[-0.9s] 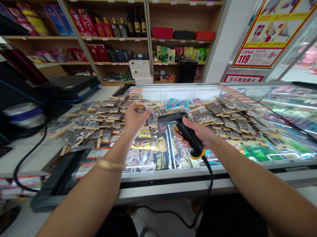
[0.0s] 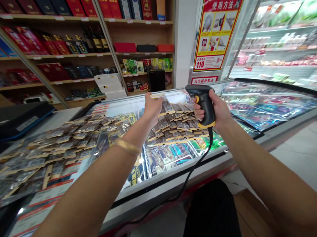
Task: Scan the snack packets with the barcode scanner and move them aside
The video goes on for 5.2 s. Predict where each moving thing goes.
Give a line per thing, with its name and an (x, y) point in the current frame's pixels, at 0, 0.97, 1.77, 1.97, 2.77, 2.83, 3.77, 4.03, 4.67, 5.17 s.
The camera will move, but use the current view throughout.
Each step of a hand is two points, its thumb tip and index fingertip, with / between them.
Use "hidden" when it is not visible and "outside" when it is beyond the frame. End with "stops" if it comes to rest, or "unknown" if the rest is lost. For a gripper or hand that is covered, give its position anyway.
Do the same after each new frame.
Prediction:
black and yellow barcode scanner: (204, 103) (198, 103) (145, 131) (143, 134) (142, 139) (141, 139) (194, 104) (198, 108) (168, 111) (115, 146)
clear snack packet with tan edges: hidden hidden (116, 133) (116, 131) (114, 131) (114, 131) (165, 105) (181, 112) hidden hidden
right hand: (208, 87)/(195, 99) (202, 86)/(188, 100) (141, 118)/(136, 130) (139, 120)/(137, 133) (132, 128)/(136, 140) (132, 127)/(136, 141) (196, 89)/(185, 102) (202, 98)/(191, 105) (169, 93)/(159, 108) (110, 129)/(103, 144)

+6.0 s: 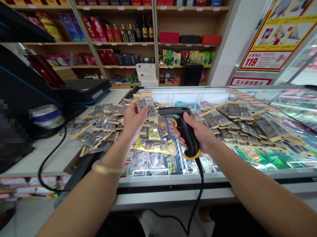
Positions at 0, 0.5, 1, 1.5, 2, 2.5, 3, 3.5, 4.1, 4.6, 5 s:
black and yellow barcode scanner: (185, 128) (184, 130) (194, 121) (284, 104) (283, 106) (202, 111) (181, 131) (183, 128) (183, 131) (186, 123) (255, 97)
clear snack packet with tan edges: (146, 107) (146, 108) (155, 104) (239, 108) (238, 109) hidden hidden hidden hidden hidden hidden
clear snack packet with tan edges: hidden hidden hidden hidden hidden hidden hidden (123, 94) (146, 106) (146, 102) (196, 93)
left hand: (148, 107)/(146, 103) (147, 108)/(147, 105) (156, 103)/(151, 96) (230, 103)/(224, 92) (234, 107)/(227, 92) (148, 99)/(143, 87) (134, 111)/(124, 103) (131, 99)/(125, 94) (144, 106)/(145, 106) (146, 100)/(141, 94) (193, 89)/(186, 84)
right hand: (180, 109)/(171, 124) (178, 110)/(173, 127) (195, 101)/(185, 116) (295, 87)/(269, 100) (301, 84)/(271, 100) (206, 92)/(194, 106) (179, 113)/(172, 127) (182, 111)/(174, 126) (180, 113)/(173, 129) (187, 105)/(176, 119) (268, 75)/(243, 93)

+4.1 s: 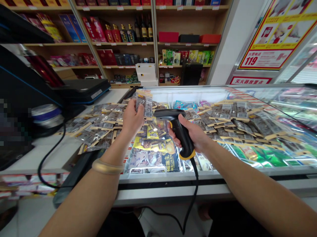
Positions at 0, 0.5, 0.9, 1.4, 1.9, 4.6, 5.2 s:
black and yellow barcode scanner: (179, 129) (182, 121) (249, 95) (259, 102) (238, 97) (277, 97) (275, 99)
clear snack packet with tan edges: (144, 105) (143, 101) (193, 91) (231, 106) hidden hidden hidden
left hand: (141, 105)/(142, 105) (143, 99)/(138, 93) (190, 88)/(183, 83) (234, 108)/(223, 96) (181, 96)/(177, 88) unknown
right hand: (175, 112)/(169, 127) (183, 104)/(172, 117) (262, 73)/(238, 91) (268, 91)/(253, 97) (248, 75)/(229, 93) (285, 81)/(263, 93) (287, 78)/(262, 92)

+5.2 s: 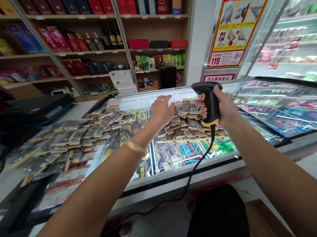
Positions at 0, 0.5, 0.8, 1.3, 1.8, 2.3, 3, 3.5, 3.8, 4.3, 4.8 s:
black and yellow barcode scanner: (210, 101) (139, 121) (142, 130) (141, 132) (140, 133) (138, 133) (135, 136) (164, 110) (209, 99) (210, 104) (158, 116)
clear snack packet with tan edges: hidden hidden hidden (112, 125) (105, 122) (109, 118) (113, 118) (139, 105) (188, 106) (191, 106) (191, 107)
left hand: (172, 103)/(170, 97) (105, 118)/(105, 112) (118, 126)/(117, 118) (110, 128)/(114, 129) (96, 118)/(100, 116) (103, 123)/(101, 113) (108, 125)/(107, 114) (133, 109)/(131, 100) (182, 107)/(178, 98) (189, 115)/(184, 100) (129, 122)/(124, 117)
right hand: (214, 84)/(200, 96) (137, 105)/(129, 118) (138, 118)/(130, 127) (138, 118)/(131, 131) (138, 118)/(131, 131) (135, 118)/(130, 132) (130, 120)/(128, 136) (164, 93)/(154, 108) (213, 83)/(199, 97) (217, 89)/(203, 98) (159, 101)/(150, 113)

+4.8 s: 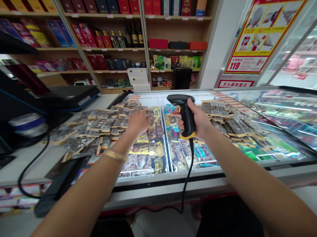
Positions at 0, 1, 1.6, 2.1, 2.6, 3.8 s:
black and yellow barcode scanner: (186, 113) (175, 128) (172, 134) (172, 135) (189, 120) (244, 109)
clear snack packet with tan edges: hidden (144, 120) (143, 120) (143, 120) (157, 111) (213, 109)
left hand: (151, 117)/(146, 112) (147, 114)/(140, 111) (140, 112)/(139, 113) (140, 112)/(138, 114) (153, 103)/(149, 102) (191, 106)/(191, 101)
right hand: (188, 99)/(179, 109) (173, 113)/(168, 127) (166, 120)/(164, 135) (166, 120)/(165, 135) (189, 103)/(180, 118) (248, 91)/(232, 104)

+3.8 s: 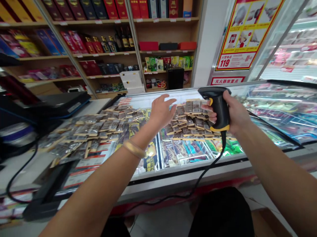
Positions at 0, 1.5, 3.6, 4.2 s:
black and yellow barcode scanner: (219, 106) (151, 135) (152, 130) (234, 105)
clear snack packet with tan edges: hidden hidden (126, 121) (210, 111)
left hand: (174, 105)/(175, 101) (124, 130)/(115, 122) (123, 115)/(121, 107) (205, 110)/(203, 99)
right hand: (222, 89)/(208, 102) (147, 121)/(143, 134) (150, 113)/(144, 128) (241, 92)/(226, 101)

